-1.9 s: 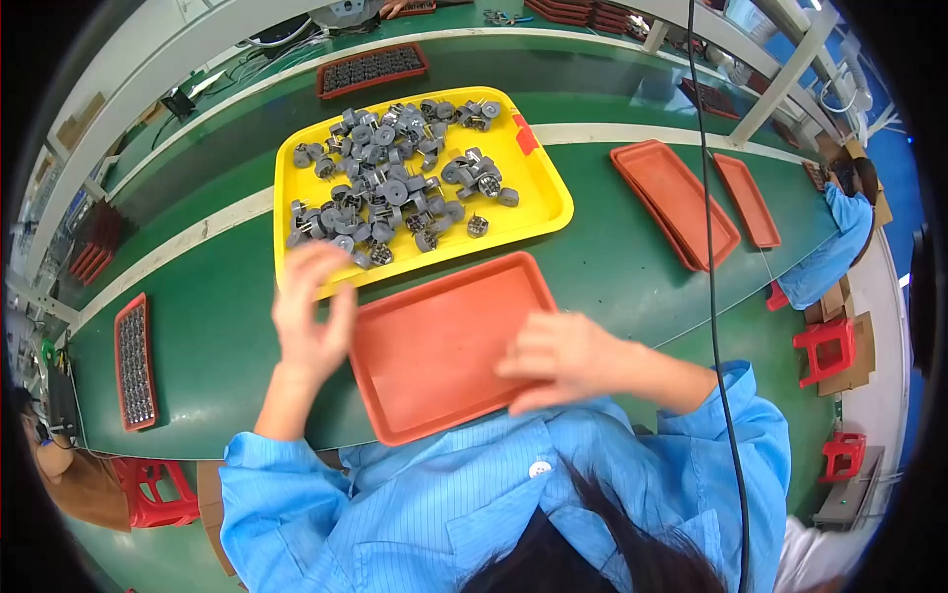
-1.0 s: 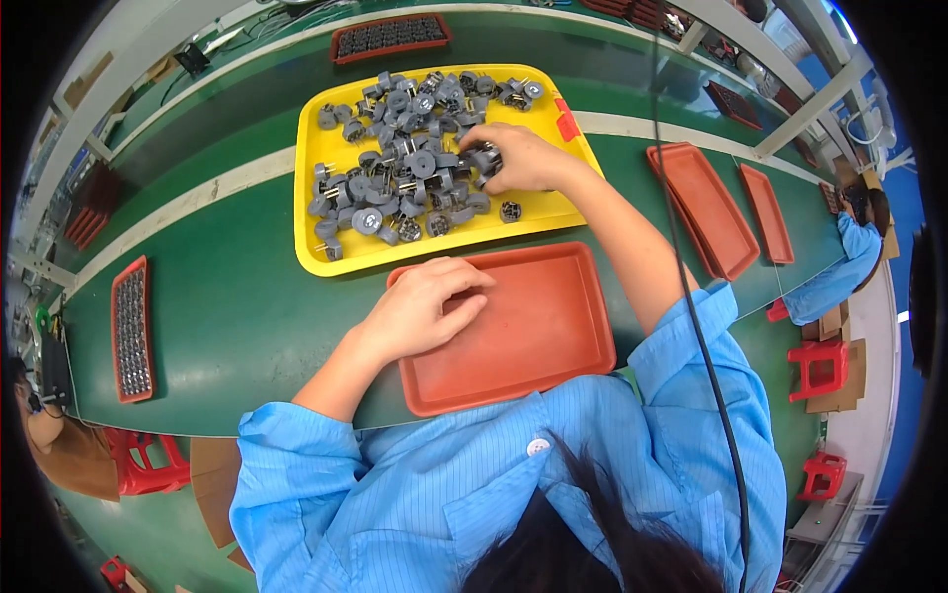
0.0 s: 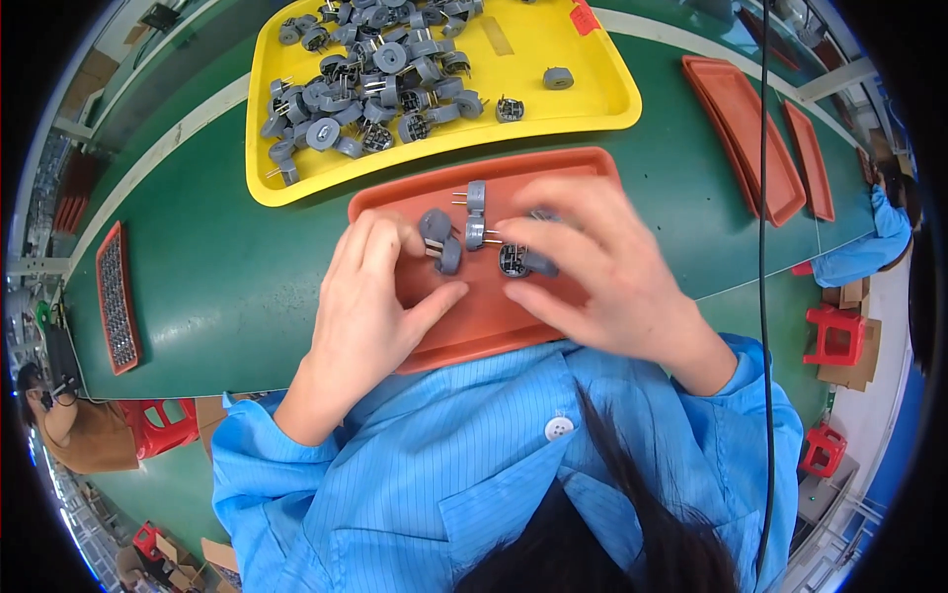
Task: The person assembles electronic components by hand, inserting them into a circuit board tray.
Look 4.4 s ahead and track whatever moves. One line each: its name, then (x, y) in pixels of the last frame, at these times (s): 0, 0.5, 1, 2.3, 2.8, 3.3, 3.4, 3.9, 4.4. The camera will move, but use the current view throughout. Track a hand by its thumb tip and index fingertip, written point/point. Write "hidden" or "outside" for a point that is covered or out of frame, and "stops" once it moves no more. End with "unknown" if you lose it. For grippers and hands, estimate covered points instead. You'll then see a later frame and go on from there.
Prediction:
gray round plug module: hidden hidden (463, 310) hidden hidden hidden hidden (459, 329) (452, 331)
gray round plug module: hidden hidden hidden (514, 264) (517, 260) (499, 300) (498, 314) (491, 324) (491, 324)
gray round plug module: hidden hidden hidden (543, 280) (542, 289) (550, 304) (554, 312) (533, 308) (528, 315)
left hand: (443, 278)/(419, 259) (448, 291)/(444, 275) (444, 330)/(435, 316) (480, 347)/(489, 326) (503, 275)/(486, 255) (485, 284)/(508, 269) (484, 298)/(505, 280) (436, 331)/(473, 306) (471, 236)/(475, 209)
right hand: (529, 277)/(512, 226) (479, 265)/(460, 239) (481, 304)/(455, 277) (525, 292)/(546, 265) (532, 304)/(531, 276) (564, 324)/(548, 292) (568, 318)/(548, 293) (549, 314)/(543, 301) (528, 249)/(505, 233)

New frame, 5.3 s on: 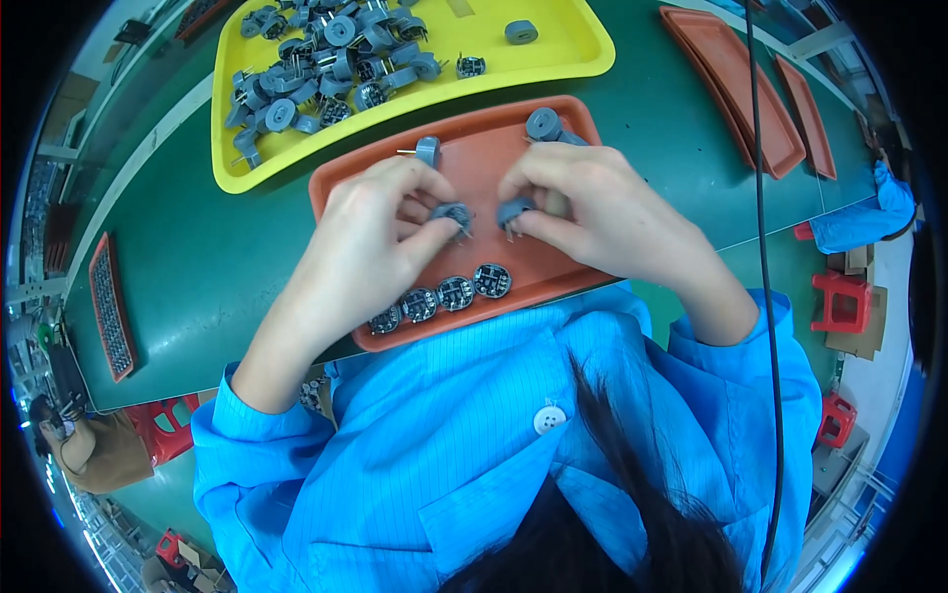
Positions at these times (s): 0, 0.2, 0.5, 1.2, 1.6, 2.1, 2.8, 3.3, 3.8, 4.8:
gray round plug module: (452, 218) (525, 246) (527, 271) stops
gray round plug module: (515, 212) (571, 241) (557, 261) hidden hidden (560, 260) stops
gray round plug module: (577, 168) (577, 168) (577, 168) (520, 193) (488, 208) (373, 260) hidden hidden hidden (376, 284)
gray round plug module: (542, 125) (542, 125) (542, 125) (542, 125) (542, 125) (542, 125) (553, 172) (595, 225) (587, 244) (593, 249)
gray round plug module: (539, 160) (539, 160) (539, 160) (539, 160) (539, 160) (539, 160) (502, 171) (496, 171) (496, 171) (527, 186)
gray round plug module: (427, 151) (427, 151) (427, 151) (427, 151) (427, 151) (427, 151) (427, 151) (427, 151) (427, 151) (476, 187)
gray round plug module: (569, 143) (569, 143) (569, 143) (562, 159) (559, 168) (544, 179) (484, 188) (435, 198) (410, 239) (405, 270)
left hand: (447, 226)/(446, 204) (521, 247)/(518, 229) (508, 265)/(511, 245) (537, 214)/(548, 169) (497, 225)/(508, 192) (377, 277)/(390, 246) (461, 199)/(485, 172) (435, 206)/(458, 165) (412, 233)/(420, 215) (471, 207)/(470, 187)
right hand: (529, 221)/(499, 185) (575, 242)/(559, 227) (561, 258)/(547, 246) (548, 198)/(555, 183) (564, 186)/(568, 156) (550, 196)/(552, 173) (569, 197)/(565, 185) (602, 218)/(576, 206) (565, 257)/(560, 241) (521, 179)/(522, 170)

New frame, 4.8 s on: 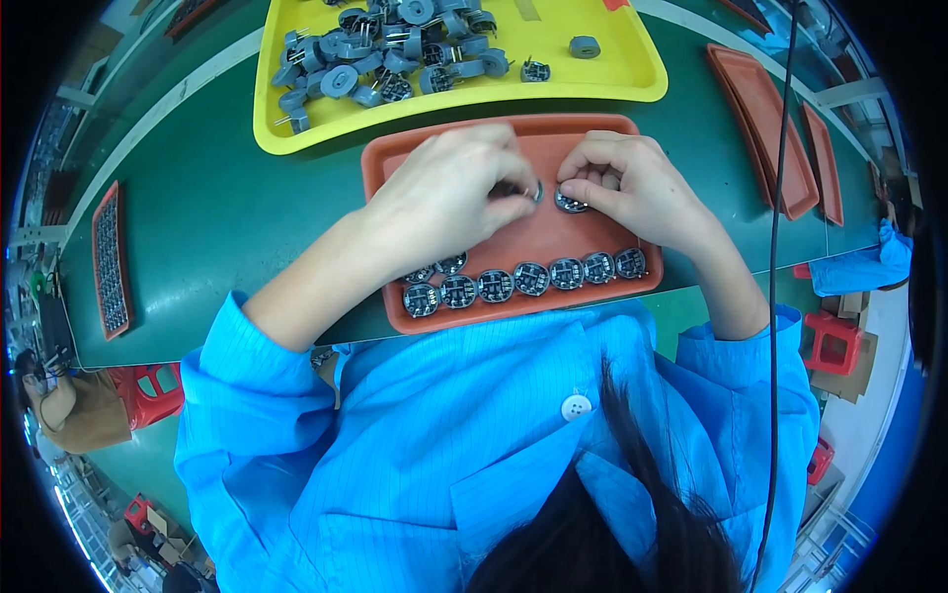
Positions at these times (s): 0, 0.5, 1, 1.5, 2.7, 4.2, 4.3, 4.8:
gray round plug module: (572, 196) (514, 223) (544, 242) hidden hidden (520, 249) stops
gray round plug module: (526, 190) (449, 256) (496, 242) (519, 248) (484, 254) stops
gray round plug module: (450, 262) (450, 262) (450, 262) (491, 251) (447, 261) stops
gray round plug module: hidden hidden hidden hidden hidden (533, 168) (531, 190) (536, 176)
left hand: (517, 208)/(519, 188) (426, 259)/(437, 239) (406, 246)/(434, 220) (464, 246)/(495, 224) (438, 243)/(474, 217) (481, 153)/(500, 93) (487, 170)/(517, 128) (486, 185)/(485, 156)
right hand: (567, 189)/(568, 180) (520, 217)/(513, 204) (550, 225)/(532, 216) (535, 230)/(522, 223) (521, 241)/(502, 230) (567, 160)/(536, 124) (567, 182)/(533, 150) (545, 190)/(537, 155)

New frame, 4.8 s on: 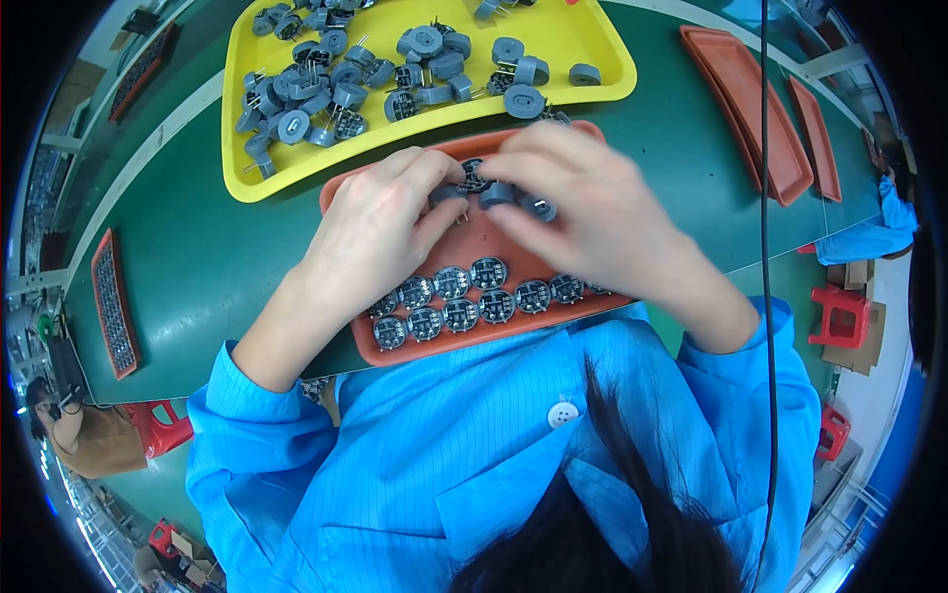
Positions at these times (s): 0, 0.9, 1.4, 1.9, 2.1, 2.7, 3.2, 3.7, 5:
gray round plug module: (447, 196) (380, 253) (377, 271) hidden hidden hidden hidden hidden hidden
gray round plug module: (498, 196) (425, 215) (410, 260) stops
gray round plug module: hidden hidden hidden (527, 206) (530, 211) (526, 246) stops
gray round plug module: hidden hidden hidden hidden hidden hidden (483, 178) (590, 235) (563, 252)
gray round plug module: hidden hidden hidden hidden hidden hidden hidden (556, 203) (535, 182)
left hand: (451, 209)/(447, 179) (371, 245)/(376, 232) (377, 250)/(391, 226) (489, 218)/(487, 190) (466, 217)/(472, 196) (456, 225)/(454, 211) (464, 219)/(461, 199) (467, 240)/(474, 210) (510, 197)/(514, 182)
right hand: (509, 209)/(497, 174) (430, 206)/(423, 197) (459, 186)/(451, 181) (528, 211)/(518, 191) (529, 206)/(522, 191) (489, 185)/(492, 176) (503, 169)/(497, 146) (614, 248)/(600, 240) (597, 192)/(602, 186)

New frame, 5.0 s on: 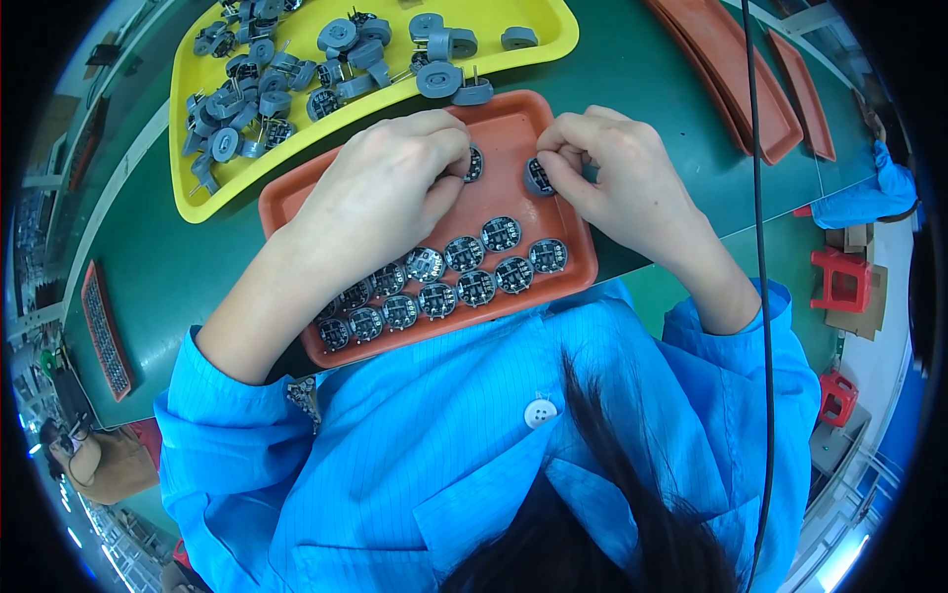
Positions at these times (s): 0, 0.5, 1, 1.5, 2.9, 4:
gray round plug module: (539, 176) (533, 200) (544, 233) stops
gray round plug module: (470, 163) (488, 158) (450, 225) stops
left hand: (447, 182)/(449, 166) (463, 158)/(474, 139) (426, 245)/(428, 224) (407, 246)/(408, 231) (387, 172)/(384, 134) (438, 118)/(426, 143)
right hand: (544, 165)/(549, 157) (557, 216)/(554, 199) (521, 198)/(510, 180) (534, 209)/(516, 192) (457, 139)/(417, 87) (457, 195)/(446, 153)

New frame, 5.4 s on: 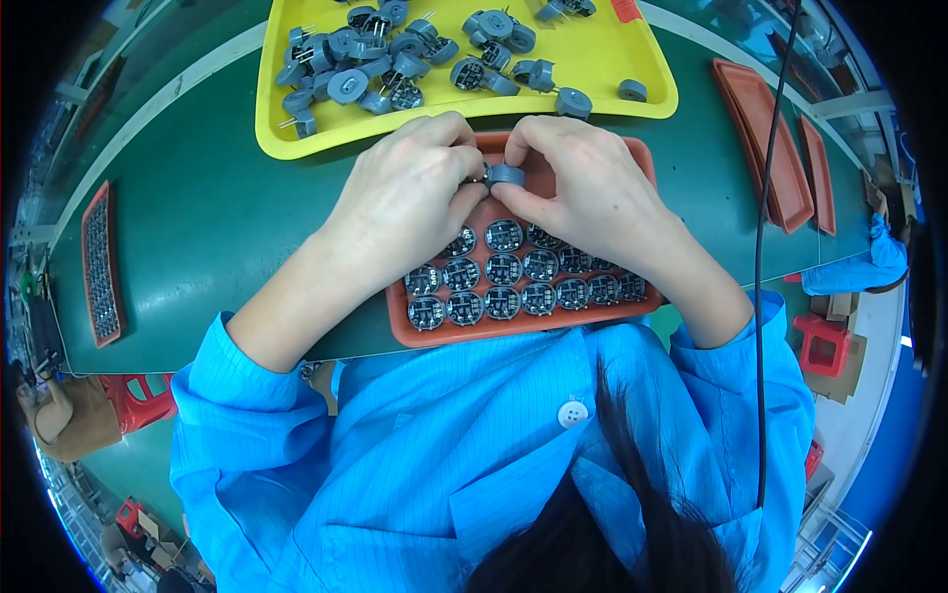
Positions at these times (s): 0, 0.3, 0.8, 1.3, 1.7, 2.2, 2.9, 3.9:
gray round plug module: (505, 175) (466, 179) (484, 169) hidden hidden hidden hidden hidden
gray round plug module: hidden hidden hidden hidden (617, 195) (612, 193) (625, 215) (604, 226)
gray round plug module: hidden hidden hidden hidden (578, 192) (578, 192) (566, 196) (555, 228)
gray round plug module: hidden hidden hidden (616, 169) (616, 169) (616, 169) (616, 169) (630, 220)
left hand: (470, 190)/(465, 174) (434, 192)/(429, 179) (409, 200)/(411, 185) (394, 217)/(411, 193) (538, 224)/(557, 210) (536, 214)/(541, 199) (568, 207)/(573, 182) (546, 203)/(564, 199)
right hand: (511, 186)/(527, 168) (498, 192)/(511, 169) (469, 198)/(498, 165) (450, 199)/(459, 190) (609, 210)/(613, 173) (598, 208)/(598, 177) (620, 208)/(612, 194) (633, 208)/(628, 199)

